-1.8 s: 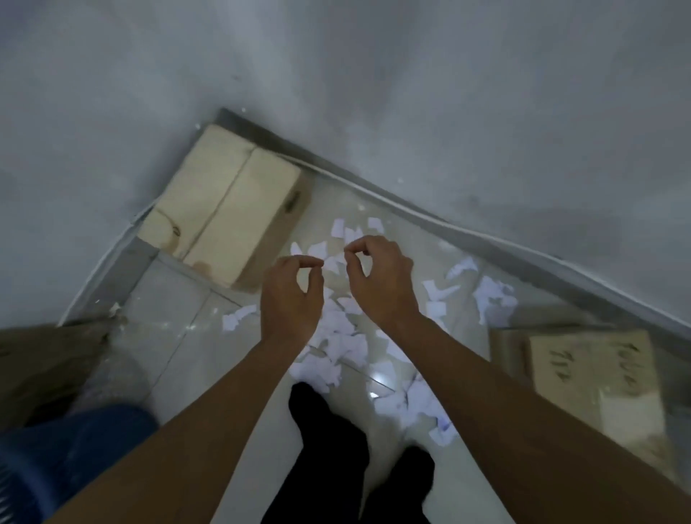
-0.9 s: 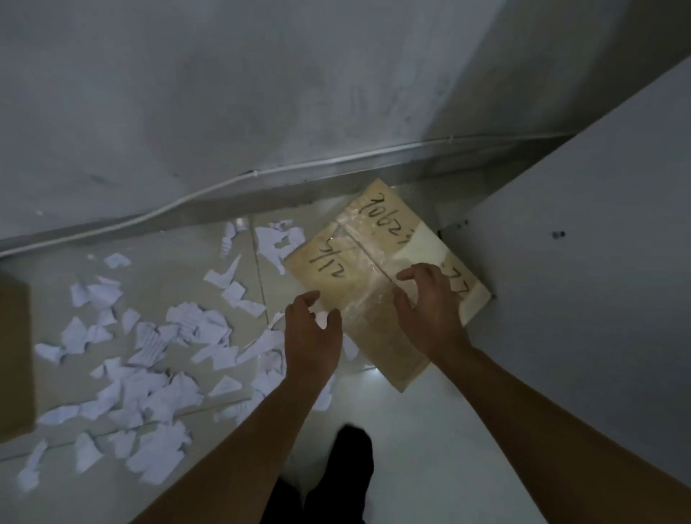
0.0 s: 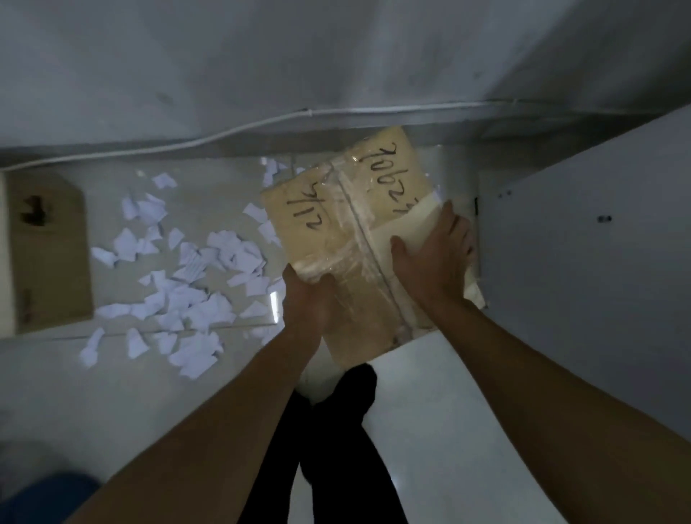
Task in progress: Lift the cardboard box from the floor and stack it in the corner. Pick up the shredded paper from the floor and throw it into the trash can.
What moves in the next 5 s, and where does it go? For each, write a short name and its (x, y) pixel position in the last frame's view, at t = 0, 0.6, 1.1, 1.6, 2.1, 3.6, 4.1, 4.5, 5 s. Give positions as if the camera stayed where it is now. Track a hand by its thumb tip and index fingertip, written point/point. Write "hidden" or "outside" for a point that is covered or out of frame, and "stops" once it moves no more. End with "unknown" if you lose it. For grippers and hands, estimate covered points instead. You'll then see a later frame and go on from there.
taped cardboard box with handwritten numbers: (367, 246) (96, 273) outside outside outside outside stops
bunch of torn white paper: (173, 297) (173, 297) (173, 297) (173, 297) (173, 297) (173, 297) (193, 278) (174, 294) (175, 305)
left hand: (330, 276)/(307, 259) outside outside outside outside (93, 301)/(95, 293) (115, 254)/(98, 243) (85, 305)/(93, 292) (116, 316)/(90, 308)
right hand: (393, 240)/(449, 204) (66, 248)/(110, 203) outside outside outside (143, 258)/(148, 237) (120, 212)/(118, 186) (126, 257)/(117, 233) (123, 304)/(102, 272)

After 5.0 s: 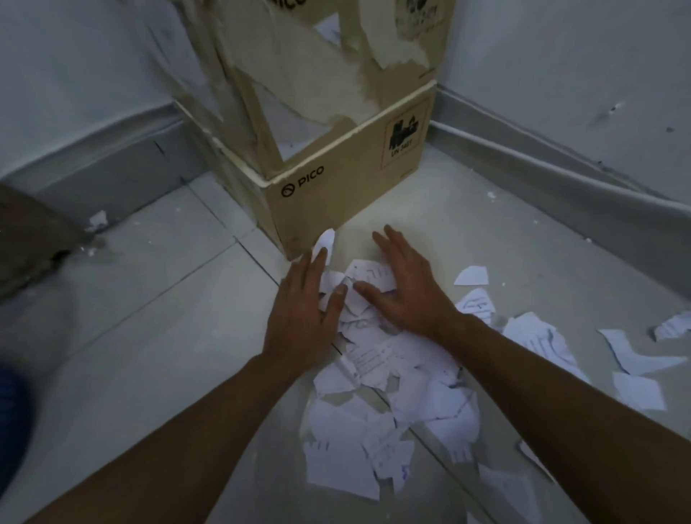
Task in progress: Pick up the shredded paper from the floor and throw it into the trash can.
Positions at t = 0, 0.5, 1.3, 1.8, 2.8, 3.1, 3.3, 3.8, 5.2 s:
bunch of torn white paper: (373, 340) (386, 355) (359, 331) (337, 311) hidden hidden hidden outside outside
left hand: (342, 285)/(322, 250) (384, 332)/(358, 276) (368, 325)/(360, 311) (329, 282)/(346, 289) unknown
right hand: (357, 281)/(376, 232) (440, 256)/(451, 244) (349, 350)/(357, 303) (333, 306)/(340, 302) unknown

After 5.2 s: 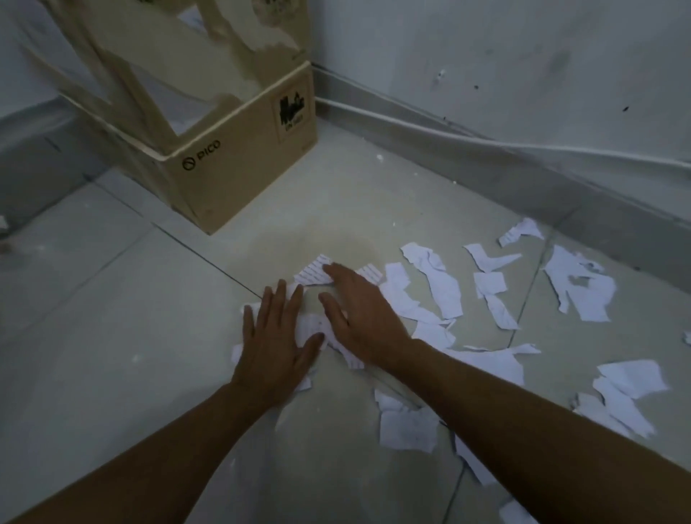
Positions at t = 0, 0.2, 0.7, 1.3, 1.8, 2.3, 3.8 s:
bunch of torn white paper: (329, 319) (354, 307) (341, 315) (331, 318) (313, 309) (307, 310) hidden
left hand: (318, 330)/(296, 285) (334, 308)/(318, 265) (331, 305)/(307, 258) (330, 302)/(332, 283) (312, 291)/(310, 280) (307, 324)/(293, 297) unknown
right hand: (323, 297)/(328, 269) (393, 261)/(413, 238) (370, 291)/(388, 257) (308, 352)/(332, 273) (312, 308)/(311, 285) (306, 301)/(307, 288) unknown

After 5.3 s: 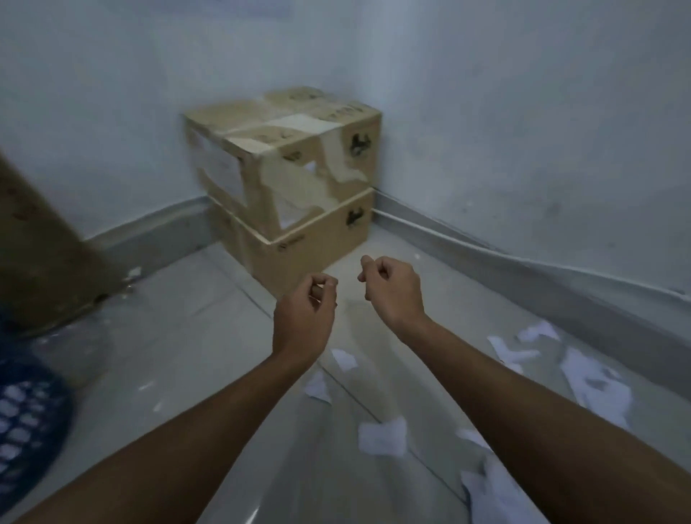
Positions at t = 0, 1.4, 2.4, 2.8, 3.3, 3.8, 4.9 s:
bunch of torn white paper: (572, 373) (547, 393) (424, 405) (420, 389) (407, 393) (398, 395) (247, 297)
left hand: (329, 280)/(335, 288) (496, 368)/(495, 352) (382, 386)/(371, 356) (413, 393)/(405, 363) (403, 394)/(399, 362) (399, 399)/(407, 356) (226, 289)/(244, 290)
right hand: (368, 258)/(363, 286) (578, 364)/(590, 356) (424, 455)/(447, 382) (389, 418)/(421, 362) (386, 412)/(398, 364) (370, 432)/(383, 374) (244, 296)/(258, 296)

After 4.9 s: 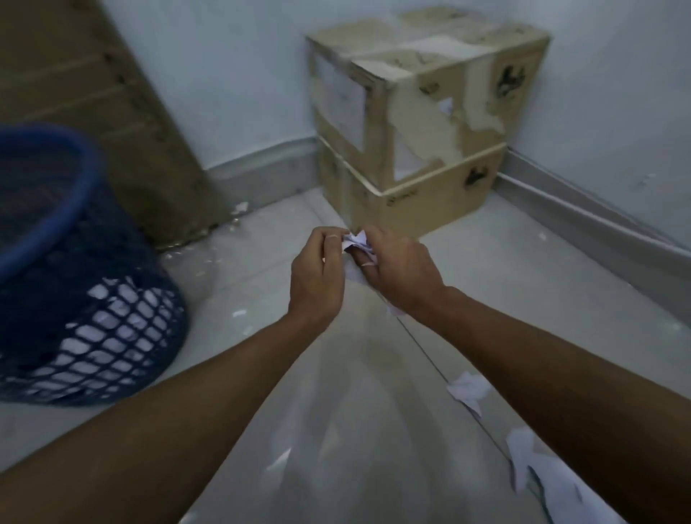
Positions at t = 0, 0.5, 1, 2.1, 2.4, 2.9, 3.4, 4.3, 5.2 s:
bunch of torn white paper: (356, 248) outside outside hidden hidden hidden hidden hidden hidden
left hand: (331, 236)/(349, 240) outside outside (442, 231)/(458, 232) (551, 362)/(563, 364) (617, 494)/(615, 447) outside outside outside
right hand: (351, 247)/(362, 249) outside outside (483, 224)/(495, 262) (597, 406)/(593, 400) (648, 523)/(649, 489) outside outside outside

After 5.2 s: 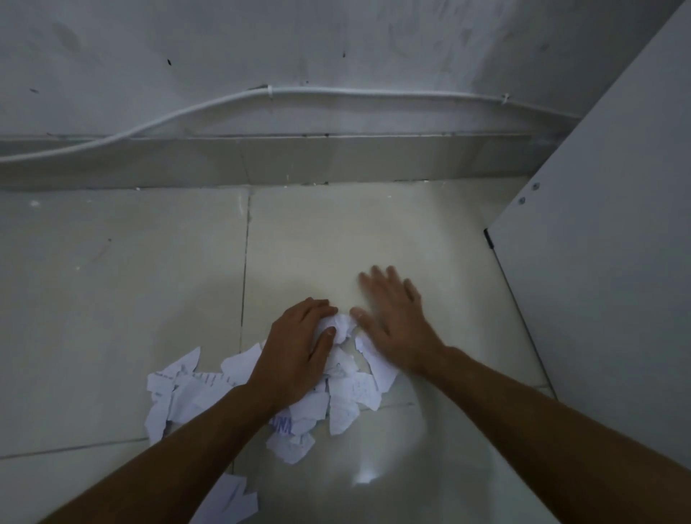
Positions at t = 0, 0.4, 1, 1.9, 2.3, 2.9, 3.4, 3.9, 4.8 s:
bunch of torn white paper: (340, 362) (316, 385) (280, 364) outside hidden hidden hidden hidden hidden
bunch of torn white paper: (194, 400) (194, 400) (194, 400) (194, 400) (194, 400) hidden hidden hidden (216, 394)
left hand: (330, 330)/(333, 313) (312, 334)/(316, 321) (287, 329)/(284, 322) outside/(13, 283) outside unknown
right hand: (357, 307)/(366, 273) (332, 425)/(348, 326) (285, 369)/(296, 316) (99, 302)/(105, 304) outside unknown

